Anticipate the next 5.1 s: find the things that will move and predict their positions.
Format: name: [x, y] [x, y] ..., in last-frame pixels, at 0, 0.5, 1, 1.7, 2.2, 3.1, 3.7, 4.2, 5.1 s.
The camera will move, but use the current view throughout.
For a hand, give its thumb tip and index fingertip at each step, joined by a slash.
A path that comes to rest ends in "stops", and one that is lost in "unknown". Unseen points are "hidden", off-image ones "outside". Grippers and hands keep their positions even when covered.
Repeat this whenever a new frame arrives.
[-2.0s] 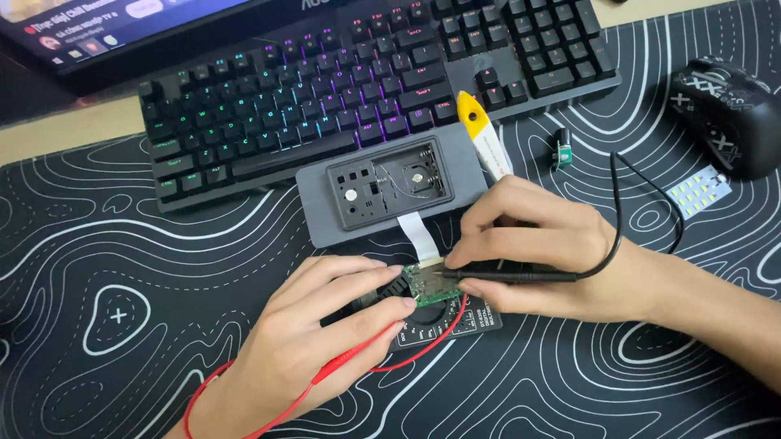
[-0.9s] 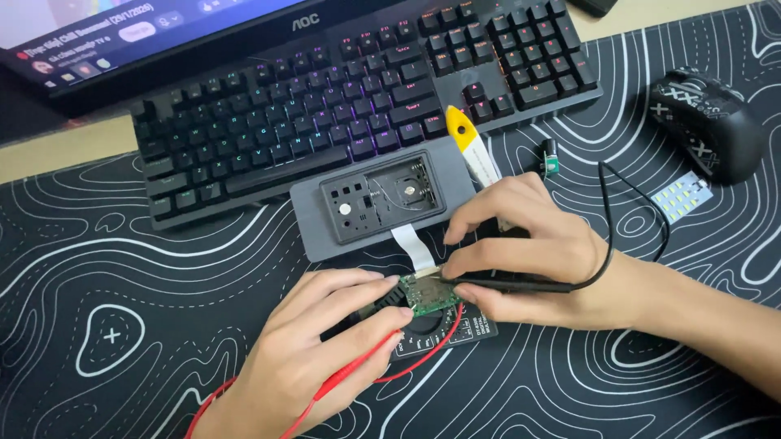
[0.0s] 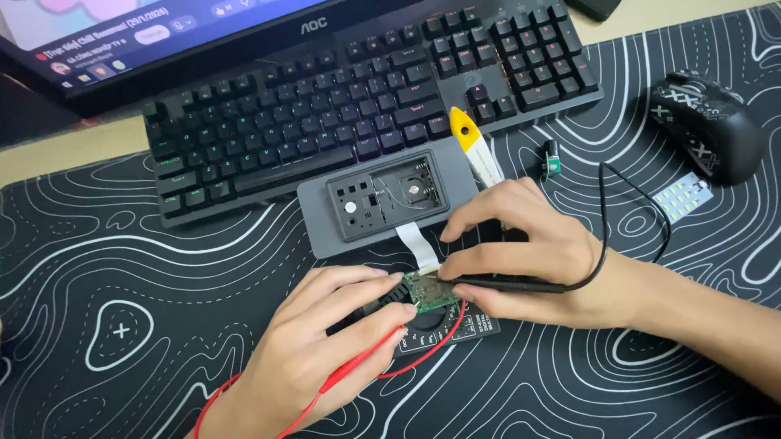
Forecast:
red multimeter probe: [359, 359] [356, 363] [348, 371] [347, 368] [358, 360] [349, 352] [353, 356] [349, 361] [355, 355]

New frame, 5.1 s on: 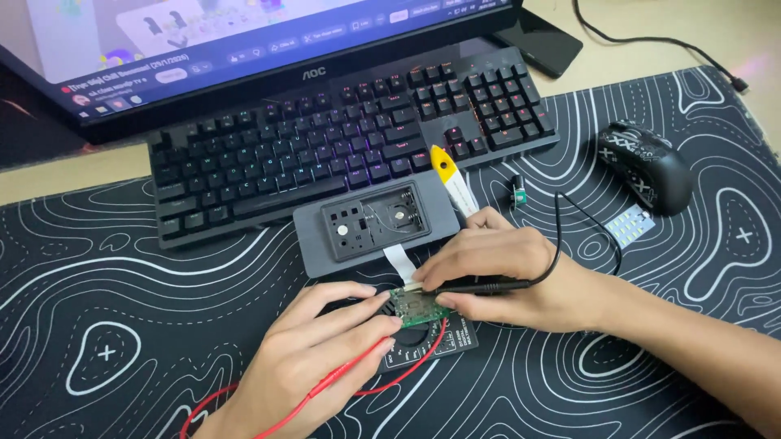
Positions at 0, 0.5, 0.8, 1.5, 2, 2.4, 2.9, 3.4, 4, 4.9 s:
red multimeter probe: [343, 370] [343, 369] [344, 367] [351, 365] [355, 360] [361, 353] [360, 356] [359, 360] [359, 361] [368, 353]
right hand: [441, 309]/[422, 294] [440, 314]/[422, 294] [436, 310]/[420, 291] [434, 306]/[424, 293] [435, 304]/[425, 292] [442, 297]/[427, 282] [446, 291]/[430, 283] [439, 302]/[427, 290] stops

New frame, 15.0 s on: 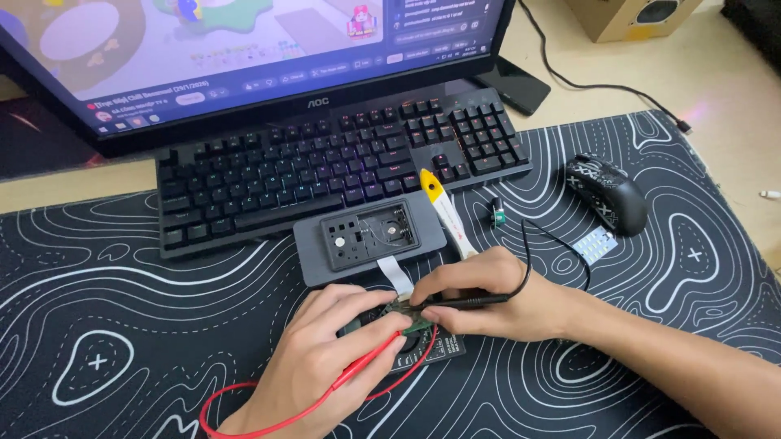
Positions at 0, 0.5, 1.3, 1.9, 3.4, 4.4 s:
black multimeter probe: [465, 301] [467, 299] [467, 300] [467, 298] [463, 280] [464, 283]

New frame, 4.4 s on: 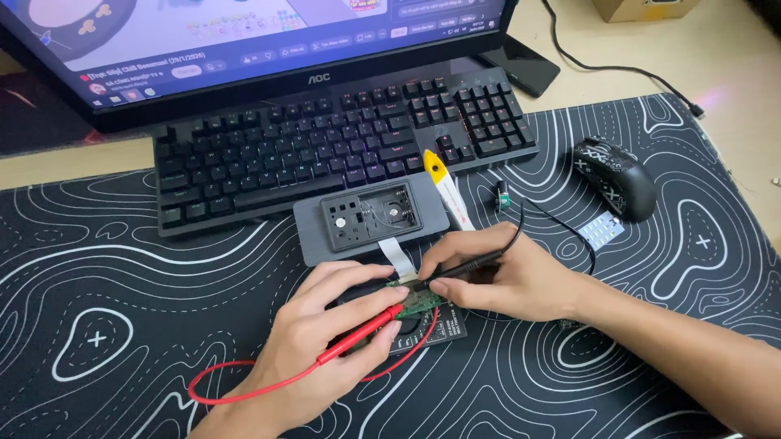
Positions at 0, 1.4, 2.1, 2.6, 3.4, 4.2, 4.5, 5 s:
left hand: [397, 324]/[406, 294] [390, 320]/[388, 315] [390, 322]/[395, 312] stops

